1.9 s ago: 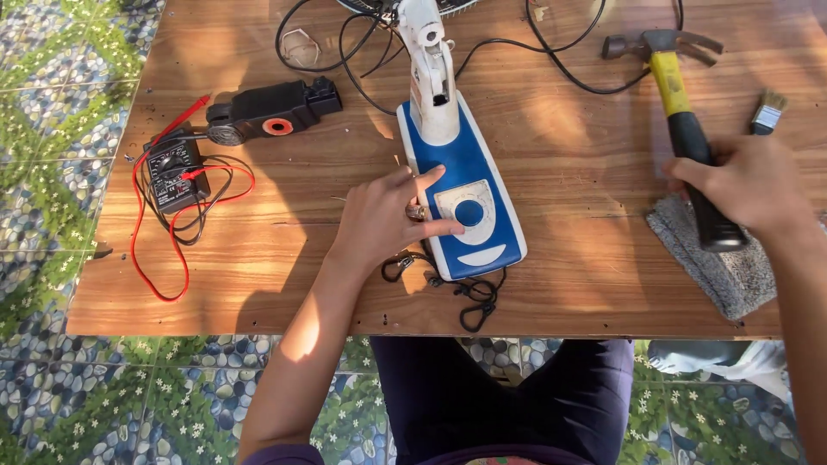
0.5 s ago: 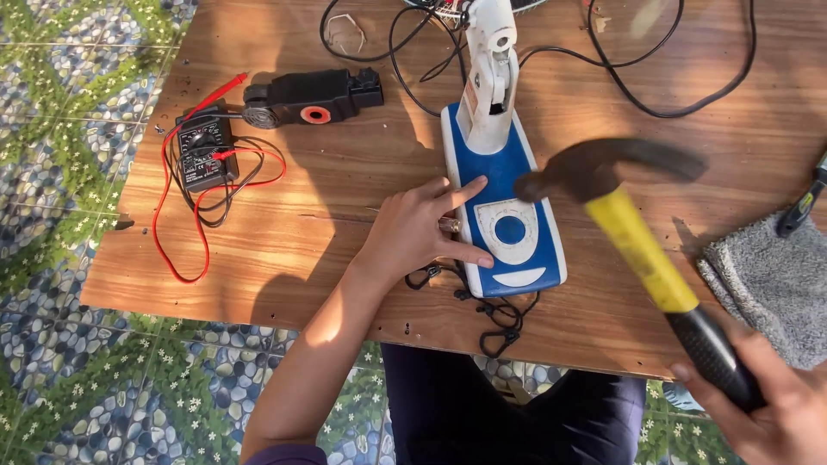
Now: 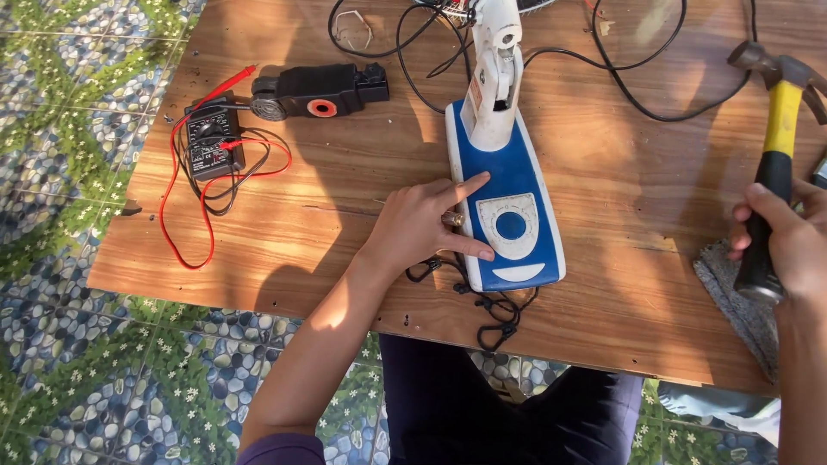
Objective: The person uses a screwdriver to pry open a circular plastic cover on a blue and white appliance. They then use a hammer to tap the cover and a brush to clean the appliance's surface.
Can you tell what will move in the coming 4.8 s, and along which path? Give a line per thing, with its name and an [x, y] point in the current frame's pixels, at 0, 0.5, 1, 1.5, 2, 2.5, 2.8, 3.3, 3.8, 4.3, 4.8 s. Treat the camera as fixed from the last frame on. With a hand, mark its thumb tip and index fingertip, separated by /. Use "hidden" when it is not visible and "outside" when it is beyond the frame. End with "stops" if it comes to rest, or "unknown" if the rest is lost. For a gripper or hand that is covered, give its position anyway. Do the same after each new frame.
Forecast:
paintbrush with black handle: [819, 174] [819, 174] [819, 174] [819, 174] outside [665, 100] [647, 91] [658, 61] [613, 70] [659, 39] [692, 40]
blue and white appliance base: [501, 183] [517, 171] [573, 130] [533, 143] [534, 148] [531, 146] [533, 144] [532, 147] [532, 148] [531, 147] [511, 151]
thin tester screwdriver: [451, 220] [471, 220] [494, 209] [338, 168] [370, 155] stops
left hand: [488, 259]/[487, 174] [511, 244]/[504, 169] [545, 229]/[543, 166] [435, 131]/[425, 104] [526, 228]/[523, 137] [523, 228]/[512, 121] [524, 226]/[516, 122] [523, 229]/[499, 96] [523, 228]/[505, 101] [518, 226]/[533, 149] [505, 207]/[520, 152]
right hand: [749, 183]/[754, 200] [632, 239]/[647, 185] [590, 215]/[624, 156] [793, 162]/[794, 169] outside [680, 92]/[690, 111] [629, 100]/[638, 115] [619, 64]/[621, 77] [650, 26]/[651, 44] [663, 56]/[654, 70] [662, 60]/[652, 69]

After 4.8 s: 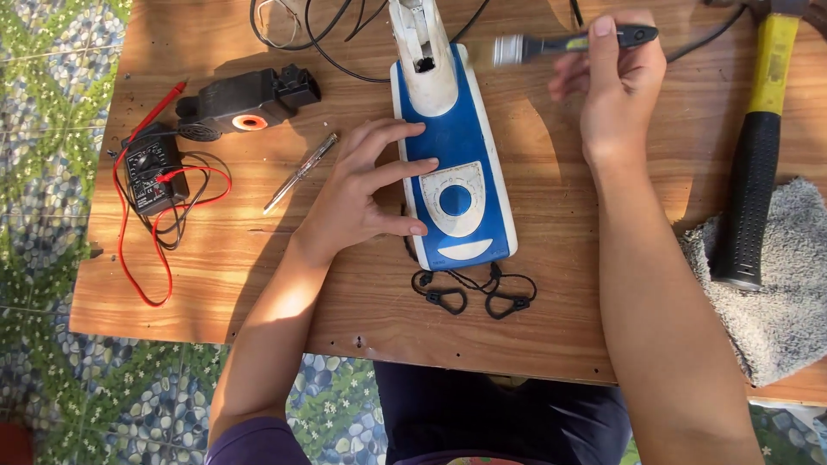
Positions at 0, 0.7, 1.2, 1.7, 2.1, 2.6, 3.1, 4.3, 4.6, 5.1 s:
paintbrush with black handle: [549, 45] [528, 70] [543, 92] [535, 89] [516, 100] [489, 117] [521, 90] [533, 72] [535, 98] [532, 90]
left hand: [427, 228]/[434, 165] [427, 226]/[429, 169] [426, 233]/[428, 168] [428, 230]/[428, 167] [429, 228]/[428, 167] [428, 228]/[430, 169] [427, 226]/[424, 172] [424, 227]/[420, 176] stops
right hand: [596, 23]/[590, 33] [585, 47]/[582, 64] [604, 59]/[588, 67] [596, 50]/[576, 61] [581, 59]/[559, 78] [542, 81]/[524, 92] [581, 71]/[556, 79] [605, 68]/[580, 71] [608, 65]/[578, 75] [599, 63]/[581, 69]

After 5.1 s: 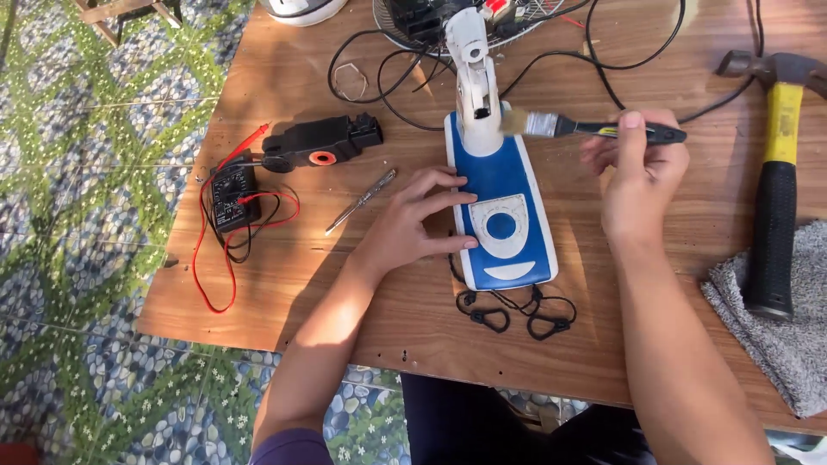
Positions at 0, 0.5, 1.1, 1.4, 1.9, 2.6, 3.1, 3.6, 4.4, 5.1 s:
paintbrush with black handle: [581, 128] [579, 126] [569, 107] [557, 118] [541, 109] [526, 82] [543, 90] [572, 86] stops
left hand: [472, 243]/[475, 200] [475, 243]/[475, 200] [475, 241]/[475, 200] [476, 242]/[475, 199] [473, 242]/[476, 200] [475, 240]/[477, 198] [475, 241]/[477, 198] [483, 166]/[449, 113] [511, 115]/[466, 68] [498, 97]/[487, 60]
right hand: [634, 112]/[619, 118] [628, 117]/[601, 123] [620, 119]/[598, 127] [590, 122]/[566, 153] [568, 129]/[547, 153] [551, 119]/[552, 154] [574, 118]/[547, 167] [583, 130]/[572, 127] stops

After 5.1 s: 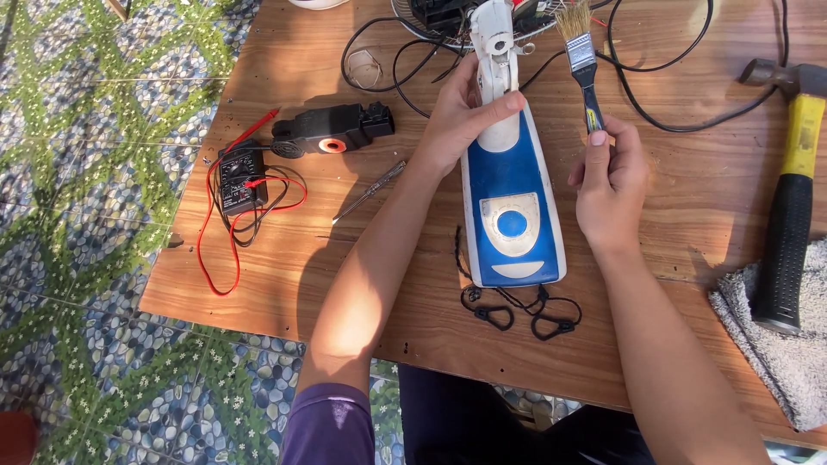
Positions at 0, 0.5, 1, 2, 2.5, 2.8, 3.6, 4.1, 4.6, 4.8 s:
paintbrush with black handle: [587, 85] [588, 86] [589, 84] [591, 83] [554, 97] [552, 98] [568, 97] [597, 115] [589, 112] [590, 128]
blue and white appliance base: [508, 182] [507, 183] [506, 186] [494, 190] [493, 194] [493, 194] [497, 188] [498, 185] stops
metal wrench: hidden hidden hidden hidden [402, 54] [396, 22] [412, 12] stops
left hand: [512, 93]/[503, 54] [510, 50]/[504, 42] [443, 29]/[483, 16] [391, 66]/[453, 47] [290, 93]/[357, 56] [241, 56]/[313, 9] [489, 150]/[460, 107] [480, 163]/[465, 129] stops
right hand: [600, 133]/[588, 127] [599, 135]/[588, 128] [601, 134]/[590, 131] [598, 140]/[586, 133] [562, 156]/[551, 147] [563, 156]/[550, 148] [604, 138]/[591, 129] [635, 127]/[626, 116] [656, 117]/[633, 121] [663, 118]/[640, 130]

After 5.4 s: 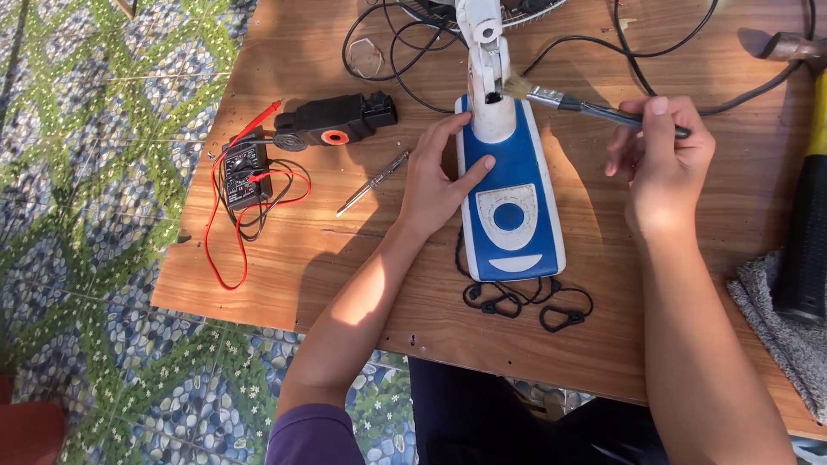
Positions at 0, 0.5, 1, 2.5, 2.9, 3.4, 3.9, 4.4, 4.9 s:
paintbrush with black handle: [584, 107] [587, 128] [594, 110] [578, 89] [568, 83] [581, 78] [601, 99] [593, 108] [596, 99]
blue and white appliance base: [504, 174] [510, 172] [509, 174] [514, 178] [509, 177] [510, 179] [520, 171] [513, 178] [513, 179]
right hand: [671, 99]/[639, 118] [672, 102]/[642, 121] [677, 101]/[652, 118] [631, 110]/[614, 102] [626, 114]/[610, 101] [643, 103]/[623, 93] [651, 108]/[630, 105] [662, 105]/[637, 104] [673, 98]/[643, 97]

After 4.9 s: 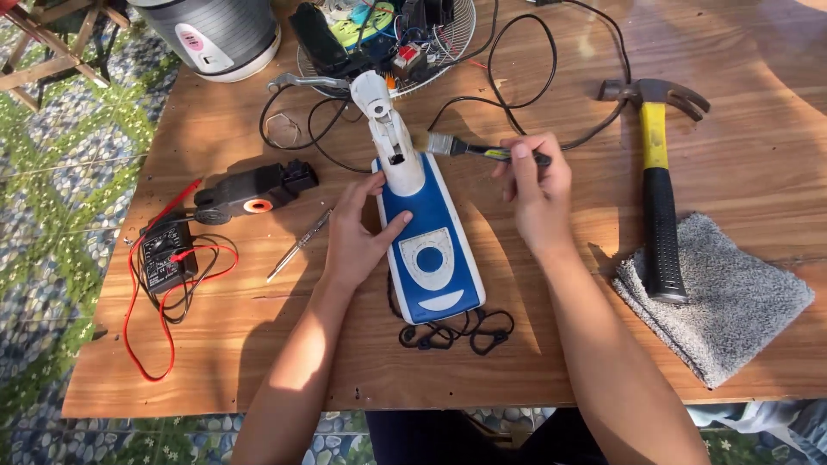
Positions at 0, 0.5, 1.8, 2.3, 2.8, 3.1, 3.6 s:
paintbrush with black handle: [476, 149] [474, 113] [461, 159] [465, 162] [466, 159] [463, 148] [466, 150]
right hand: [530, 143]/[510, 144] [530, 142]/[511, 156] [483, 167]/[494, 201] [493, 160]/[509, 199] [498, 162]/[514, 203] [496, 160]/[514, 202] [503, 160]/[522, 202]

